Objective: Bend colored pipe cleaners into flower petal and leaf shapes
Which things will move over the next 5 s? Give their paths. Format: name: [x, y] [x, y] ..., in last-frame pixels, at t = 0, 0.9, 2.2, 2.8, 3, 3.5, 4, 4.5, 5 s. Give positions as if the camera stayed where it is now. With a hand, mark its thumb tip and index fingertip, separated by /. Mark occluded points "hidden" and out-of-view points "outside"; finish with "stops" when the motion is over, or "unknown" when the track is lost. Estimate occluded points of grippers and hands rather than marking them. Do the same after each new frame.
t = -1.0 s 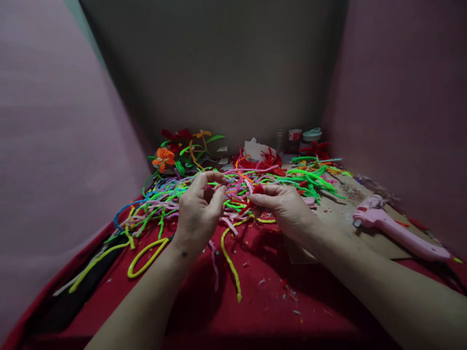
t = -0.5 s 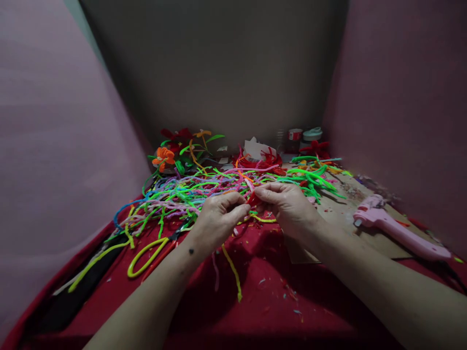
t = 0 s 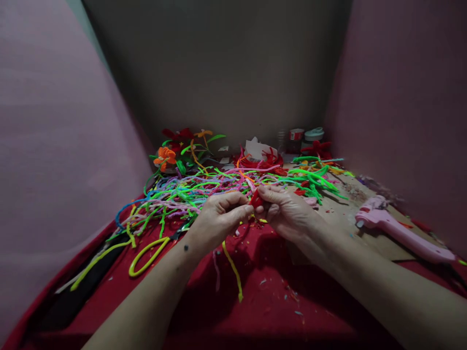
red pipe cleaner petal: [255, 199] [246, 201] [242, 198] [242, 207] [241, 208] [244, 202] [246, 204] [245, 210] [245, 213]
left hand: [254, 209]/[248, 219] [245, 198]/[245, 198] [246, 207]/[246, 204] [244, 216]/[245, 206] [244, 217]/[245, 206] [245, 209]/[243, 194] [244, 197]/[243, 207] [244, 205]/[245, 212] [245, 207]/[247, 215]
right hand: [258, 188]/[260, 194] [241, 208]/[245, 220] [249, 208]/[248, 217] [252, 210]/[250, 218] [252, 211]/[249, 218] [249, 211]/[255, 216] [246, 213]/[253, 220] [245, 217]/[258, 228] [244, 222]/[256, 231]

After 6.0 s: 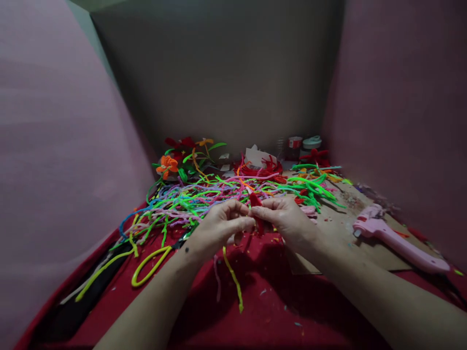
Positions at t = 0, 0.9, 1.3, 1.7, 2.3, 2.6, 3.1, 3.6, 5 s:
red pipe cleaner petal: [255, 202] [254, 200] [252, 204] [246, 208] [247, 209] [248, 208] [245, 218] [256, 201] [260, 197]
left hand: [256, 218]/[249, 216] [251, 217]/[252, 205] [248, 218]/[252, 201] [246, 213]/[247, 212] [246, 216]/[247, 213] [250, 216]/[253, 213] [251, 208]/[247, 220] [251, 220]/[245, 229] [256, 214]/[256, 227]
right hand: [249, 209]/[256, 224] [250, 212]/[249, 216] [249, 212]/[251, 221] [248, 219]/[247, 227] [250, 220]/[249, 232] [251, 221]/[253, 237] [240, 227]/[254, 239] [251, 209]/[258, 222] [259, 200]/[264, 205]

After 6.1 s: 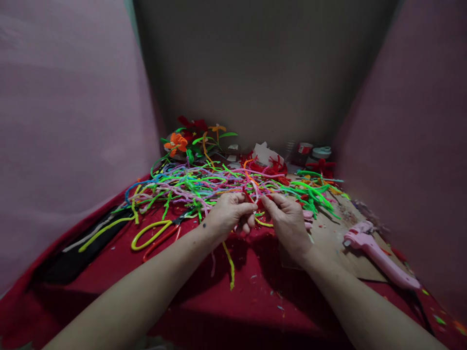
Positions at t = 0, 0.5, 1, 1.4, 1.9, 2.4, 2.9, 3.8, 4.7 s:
red pipe cleaner petal: [259, 197] [260, 201] [267, 199] [267, 202] [264, 203] [262, 203] [254, 189] [276, 174] [279, 185]
left hand: [258, 207]/[256, 213] [255, 206]/[254, 207] [257, 208]/[262, 209] [258, 212]/[258, 216] [256, 210]/[253, 215] [259, 211]/[253, 218] [247, 198]/[244, 202] [276, 177]/[274, 180] [282, 184]/[280, 184]
right hand: [263, 198]/[263, 210] [254, 207]/[253, 212] [263, 205]/[266, 211] [263, 206]/[260, 214] [264, 207]/[271, 213] [258, 203]/[255, 210] [275, 189]/[263, 204] [234, 238]/[242, 248] [231, 236]/[241, 245]

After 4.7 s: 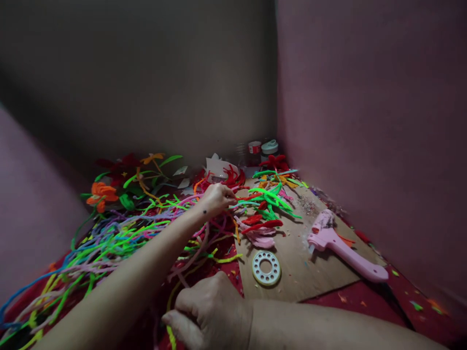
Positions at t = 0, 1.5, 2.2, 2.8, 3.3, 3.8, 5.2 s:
red pipe cleaner petal: [237, 201] [253, 210] [253, 210] [254, 208] [249, 194] [258, 196] [257, 195]
red pipe cleaner petal: [252, 220] [252, 220] [252, 220] [254, 220] [249, 201] [258, 202] [257, 200]
left hand: [237, 202]/[237, 202] [224, 187]/[229, 181] [233, 184]/[233, 185] [253, 224]/[246, 220] [249, 202]/[245, 203] [254, 200]/[254, 200] [255, 204]/[250, 207]

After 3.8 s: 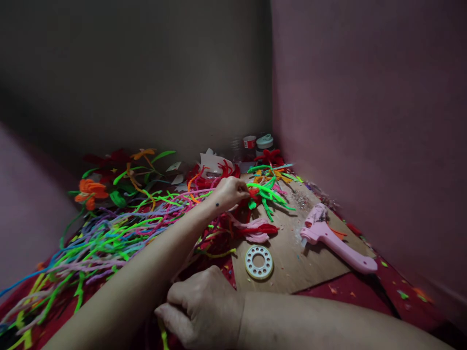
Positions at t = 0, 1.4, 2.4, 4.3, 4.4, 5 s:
red pipe cleaner petal: [252, 192] [251, 191] [254, 195] [242, 188] stops
long red pipe cleaner: hidden hidden hidden hidden [231, 171] [206, 118]
left hand: [247, 196]/[248, 196] [249, 200]/[243, 203] [248, 206]/[247, 204] unknown
right hand: [156, 321]/[177, 317] [158, 319]/[177, 317] [158, 319]/[177, 316] [157, 324]/[178, 321] [158, 323]/[178, 319] [163, 311]/[181, 320]

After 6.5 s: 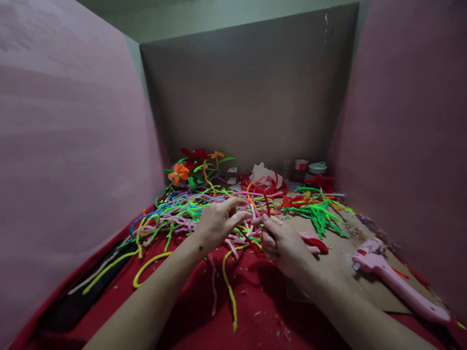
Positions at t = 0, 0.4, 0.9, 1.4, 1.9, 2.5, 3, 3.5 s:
long red pipe cleaner: [267, 209] [254, 244] [243, 227] [247, 216] [239, 210] [238, 210] [239, 208] [237, 203]
left hand: [249, 213]/[247, 206] [250, 215]/[245, 228] [234, 202]/[230, 213] [253, 227]/[257, 224] [248, 214]/[248, 223] [258, 226]/[253, 230] [258, 234]/[259, 237] [257, 233]/[256, 238]
right hand: [262, 215]/[255, 224] [249, 236]/[250, 234] [248, 238]/[245, 251] [255, 227]/[253, 241] [252, 236]/[243, 240] [250, 237]/[247, 241] [253, 234]/[256, 247] [256, 237]/[256, 249]

